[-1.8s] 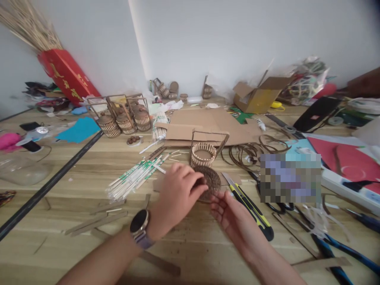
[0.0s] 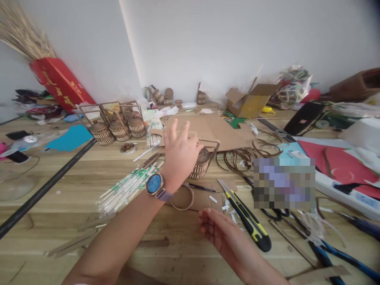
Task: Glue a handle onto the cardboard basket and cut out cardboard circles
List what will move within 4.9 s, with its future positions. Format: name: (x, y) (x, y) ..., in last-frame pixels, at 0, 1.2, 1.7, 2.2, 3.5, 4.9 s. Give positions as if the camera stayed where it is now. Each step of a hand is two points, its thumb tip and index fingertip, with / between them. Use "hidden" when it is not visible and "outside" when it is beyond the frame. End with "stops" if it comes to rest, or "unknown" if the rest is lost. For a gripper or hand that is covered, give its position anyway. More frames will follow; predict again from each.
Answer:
round brown cardboard lid: (202, 155) (95, 121) (87, 138) stops
small woven basket with handle: (200, 165) (100, 132) (93, 145) stops
thin tape roll ring: (182, 197) (182, 197) (182, 197) (182, 197) (177, 173) (177, 165)
black pen: (202, 188) (202, 188) (202, 188) (202, 188) (198, 181) (198, 170)
yellow and black utility knife: (246, 215) (246, 215) (246, 215) (246, 215) (242, 199) (246, 217)
notched cardboard sheet: (196, 132) (196, 132) (196, 132) (196, 132) (196, 132) (181, 120)
long cardboard offcut: (204, 199) (204, 199) (204, 199) (204, 199) (200, 196) (199, 183)
left hand: (200, 143)/(196, 144) (94, 103)/(85, 103) (85, 124)/(82, 120) (81, 109)/(72, 106) (186, 208)/(189, 199) (196, 188)/(192, 181)

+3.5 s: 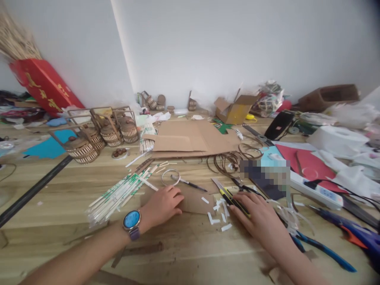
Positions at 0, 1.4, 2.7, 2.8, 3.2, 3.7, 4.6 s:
thin tape roll ring: (171, 177) (171, 169) hidden hidden hidden hidden hidden
black pen: (191, 184) (191, 174) hidden hidden hidden hidden hidden
yellow and black utility knife: (230, 198) (233, 212) stops
notched cardboard sheet: (177, 139) (178, 130) (189, 256) (191, 261) (195, 249) (195, 210) (208, 208)
long cardboard offcut: (193, 199) (192, 186) (177, 183) stops
left hand: (180, 212)/(182, 202) (189, 192)/(185, 185) (155, 278)/(167, 254) outside/(167, 261) (174, 269)/(188, 249) (176, 246)/(189, 231) (152, 270)/(158, 254)
right hand: (232, 204)/(231, 199) (195, 141)/(195, 135) unknown

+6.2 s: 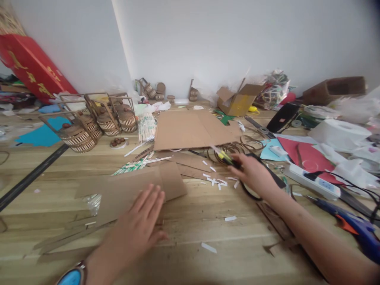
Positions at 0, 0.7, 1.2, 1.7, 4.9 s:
yellow and black utility knife: (227, 159) (213, 139) stops
long cardboard offcut: (191, 165) (189, 164) (198, 169) (195, 164) (195, 164)
bunch of white paper scraps: (217, 179) (225, 180) (233, 210) (230, 206) hidden
left hand: (167, 230)/(164, 194) (226, 182)/(211, 163) (237, 246)/(229, 205) (235, 214)/(222, 184) outside
right hand: (229, 166)/(227, 157) (218, 162)/(204, 161) (226, 164)/(212, 160) (239, 203)/(227, 188) unknown

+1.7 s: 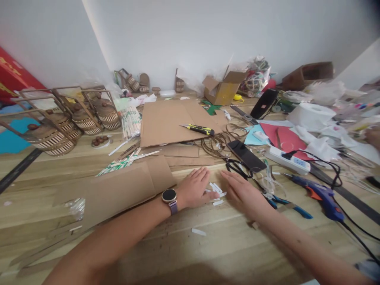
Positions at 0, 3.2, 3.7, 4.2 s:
notched cardboard sheet: (125, 191) (125, 191) (125, 191) (132, 186)
left hand: (221, 199)/(210, 172) outside outside (112, 210)/(104, 194)

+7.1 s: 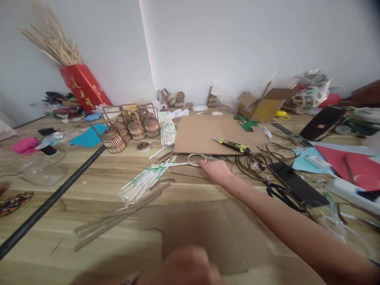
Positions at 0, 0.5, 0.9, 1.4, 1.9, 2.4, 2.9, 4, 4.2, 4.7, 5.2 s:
thin tape roll ring: (197, 160) (244, 234) (236, 239) (238, 241) (235, 239) (235, 240) (235, 241) (236, 242) (234, 244) stops
notched cardboard sheet: (203, 232) (199, 229) (192, 225) stops
left hand: (197, 228)/(190, 208) (195, 269)/(200, 219) (192, 265)/(196, 217) (238, 279)/(235, 220) (233, 262)/(229, 215) (230, 262)/(227, 218) (231, 263)/(227, 219) (242, 281)/(228, 216) (226, 284)/(219, 208) (213, 280)/(213, 211) outside/(212, 211)
right hand: (204, 171)/(204, 166) (279, 261)/(255, 251) (264, 266)/(246, 250) (254, 262)/(248, 226) (254, 257)/(252, 221) (254, 257)/(257, 222) (255, 259)/(256, 224) (254, 260)/(256, 223) (255, 260)/(255, 223) (274, 251)/(264, 230) (233, 174)/(232, 171)

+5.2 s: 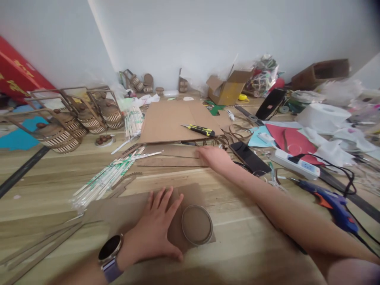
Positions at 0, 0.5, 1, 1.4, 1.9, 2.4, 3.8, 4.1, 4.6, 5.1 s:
black pen: hidden (184, 144) (188, 152) (251, 211) (227, 235) (227, 234) (234, 237) (225, 243) stops
left hand: (183, 263)/(181, 197) (186, 261)/(182, 197) (187, 261)/(181, 196) (180, 261)/(181, 197) (190, 257)/(191, 198) (195, 249)/(193, 202) (198, 249)/(195, 200) (195, 245)/(194, 201) stops
right hand: (200, 158)/(199, 156) (189, 154)/(189, 148) (197, 159)/(200, 158) (219, 190)/(219, 193) (208, 253)/(210, 218) (207, 243)/(212, 219) (208, 220)/(214, 213) (207, 236)/(211, 223) (208, 233)/(211, 220) (207, 233)/(209, 217)

